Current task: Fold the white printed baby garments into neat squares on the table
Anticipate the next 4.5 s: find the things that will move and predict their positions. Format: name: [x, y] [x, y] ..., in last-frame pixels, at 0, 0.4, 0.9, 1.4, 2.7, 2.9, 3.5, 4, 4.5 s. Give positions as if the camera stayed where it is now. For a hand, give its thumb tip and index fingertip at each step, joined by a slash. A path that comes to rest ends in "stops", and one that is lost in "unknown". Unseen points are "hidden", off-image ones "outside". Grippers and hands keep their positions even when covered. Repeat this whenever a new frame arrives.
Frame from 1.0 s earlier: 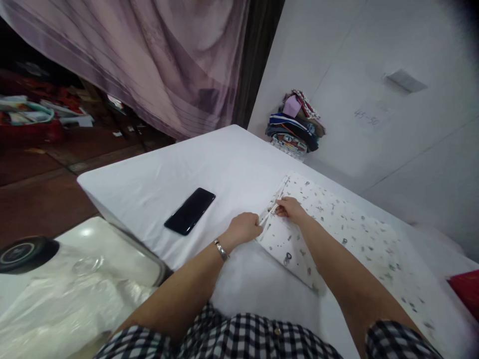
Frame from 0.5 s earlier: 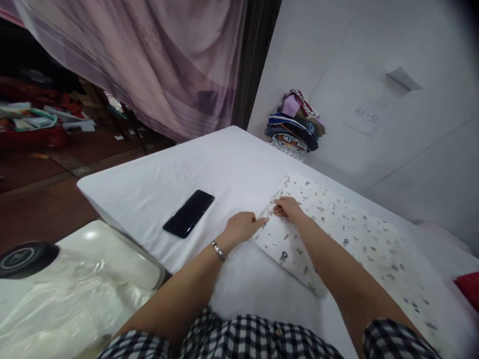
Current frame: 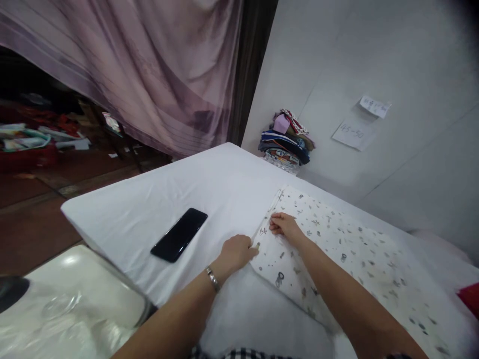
white printed baby cloth: [333, 251] [333, 252] [330, 246] [323, 241] [316, 244] [317, 243] [319, 246] [316, 241] [313, 243]
left hand: [256, 251]/[249, 255] [254, 247]/[251, 245] [261, 245]/[259, 248] [276, 246]/[275, 233] stops
right hand: [272, 219]/[272, 218] [271, 224]/[266, 217] [282, 211]/[280, 205] [284, 196]/[279, 195] [285, 202]/[280, 199] [285, 201]/[282, 201] [283, 199]/[277, 199] [283, 196]/[280, 196] [277, 195]/[273, 195]

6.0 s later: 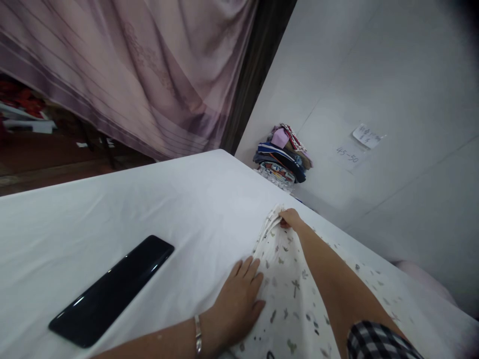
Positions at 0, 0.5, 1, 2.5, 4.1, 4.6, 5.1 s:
white printed baby cloth: [309, 289] [307, 288] [309, 289] [334, 297] [351, 330] [333, 340] [320, 328]
left hand: [261, 304]/[265, 278] [262, 304]/[266, 279] [265, 304]/[266, 279] [258, 294]/[262, 274] [254, 280]/[237, 267] [228, 290]/[212, 280] [271, 254]/[263, 235]
right hand: [276, 213]/[278, 214] [275, 212]/[277, 217] [277, 207]/[276, 210] [267, 246]/[271, 232] outside outside outside/[401, 350]

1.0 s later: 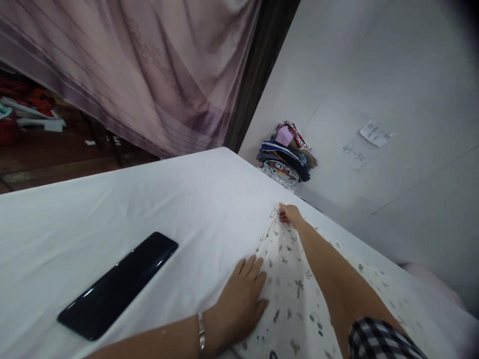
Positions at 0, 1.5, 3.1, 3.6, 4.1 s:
white printed baby cloth: [313, 289] [340, 299] [357, 333] [338, 343] [324, 329]
left hand: [268, 303]/[269, 278] [261, 293]/[265, 273] [257, 279]/[241, 265] [231, 288]/[215, 278] [274, 253]/[266, 233]
right hand: [281, 206]/[280, 209] [271, 246]/[275, 231] outside outside outside/[408, 356]

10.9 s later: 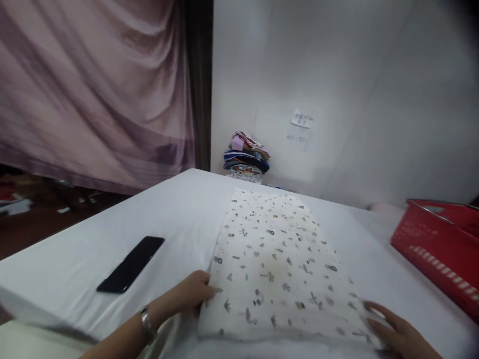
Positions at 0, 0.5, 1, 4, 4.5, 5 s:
white printed baby cloth: [275, 254] [251, 258] [257, 256] [254, 250] [259, 251] [260, 247]

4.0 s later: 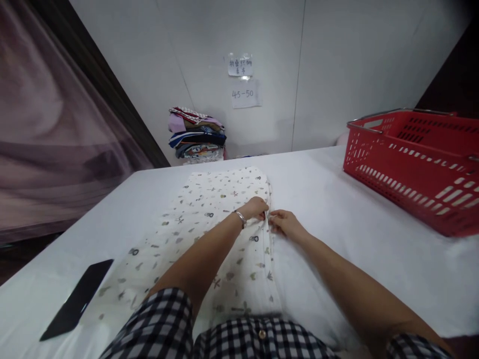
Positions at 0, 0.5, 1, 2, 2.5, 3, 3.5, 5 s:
white printed baby cloth: [206, 234] [207, 235] [208, 230] [206, 231] [206, 234] [206, 236] [206, 236] [215, 244]
left hand: [269, 211]/[269, 212] [267, 209]/[268, 209] [268, 210]/[267, 210] [270, 212]/[266, 217] [270, 249]/[263, 254] [272, 250]/[267, 257] [271, 251]/[266, 259] [105, 298]/[112, 295]
right hand: [271, 219]/[269, 216] [264, 249]/[264, 251] [267, 252]/[264, 258] [272, 276]/[272, 280] [276, 273]/[277, 275] [274, 279]/[274, 281] [277, 295]/[278, 301] unknown

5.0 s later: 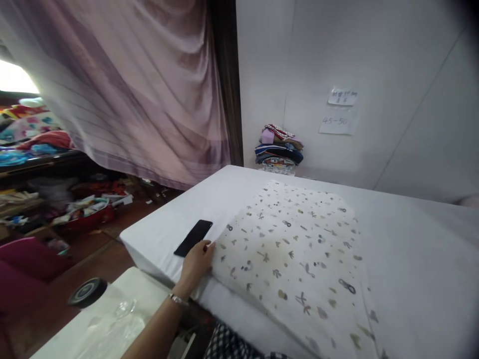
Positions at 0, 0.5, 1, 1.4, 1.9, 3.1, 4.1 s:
white printed baby cloth: [292, 249] [281, 249] [287, 242] [286, 240] [287, 238] [288, 235] [298, 243]
left hand: [214, 244]/[212, 245] [210, 245]/[206, 252] [250, 239]/[249, 232] [330, 252]/[329, 247] [360, 234]/[350, 237] [366, 239]/[356, 239] [371, 247]/[361, 247]

